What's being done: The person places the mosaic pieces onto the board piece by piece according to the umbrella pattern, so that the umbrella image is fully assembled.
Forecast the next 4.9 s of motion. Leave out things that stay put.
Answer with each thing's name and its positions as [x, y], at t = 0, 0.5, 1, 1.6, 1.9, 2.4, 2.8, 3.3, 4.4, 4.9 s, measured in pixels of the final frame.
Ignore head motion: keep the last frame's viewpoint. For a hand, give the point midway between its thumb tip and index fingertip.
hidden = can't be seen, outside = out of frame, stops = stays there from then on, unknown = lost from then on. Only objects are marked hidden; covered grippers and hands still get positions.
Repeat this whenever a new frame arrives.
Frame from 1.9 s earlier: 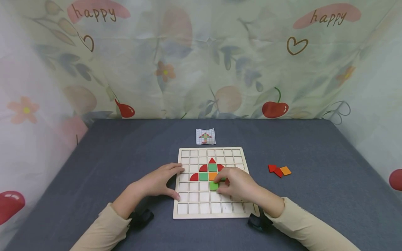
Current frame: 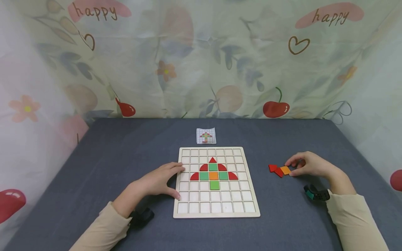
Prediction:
orange square tile: [285, 170] [286, 169] [275, 162] [255, 164] [248, 165] [237, 171] [228, 178] [220, 189] [216, 195] [215, 196]
right hand: [284, 168] [285, 168] [275, 162] [256, 165] [249, 166] [239, 172] [230, 179] [222, 190] [219, 195] [219, 195]

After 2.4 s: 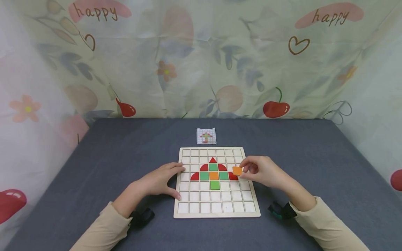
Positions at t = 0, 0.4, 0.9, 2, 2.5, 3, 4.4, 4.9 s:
orange square tile: [237, 171] [229, 178] [220, 189] [216, 195] stops
red quarter-circle tile: [272, 168] [272, 168] [272, 168] [272, 168] [272, 168] hidden [269, 166] [257, 166]
right hand: [239, 172] [231, 179] [222, 190] [219, 195] [220, 195] [244, 170] [262, 166] [252, 167]

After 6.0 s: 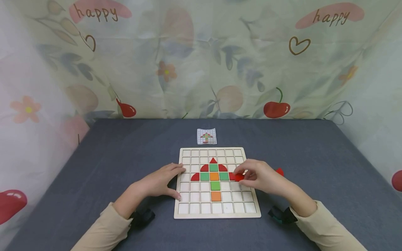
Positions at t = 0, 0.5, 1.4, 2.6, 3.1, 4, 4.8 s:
red quarter-circle tile: [239, 177] [229, 185] [218, 206] stops
right hand: [235, 178] [227, 185] [216, 204] [214, 205] [219, 196] [274, 169] [271, 168]

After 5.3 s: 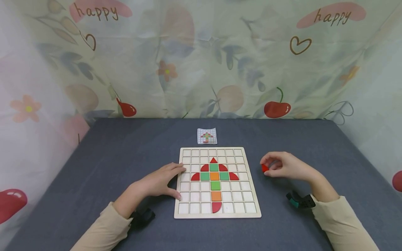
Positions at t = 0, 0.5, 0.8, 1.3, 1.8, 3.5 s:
red quarter-circle tile: [265, 168] [255, 169] [248, 170] [239, 174] [229, 181] hidden
right hand: [261, 168] [251, 169] [247, 169] [238, 172] [227, 176] unknown

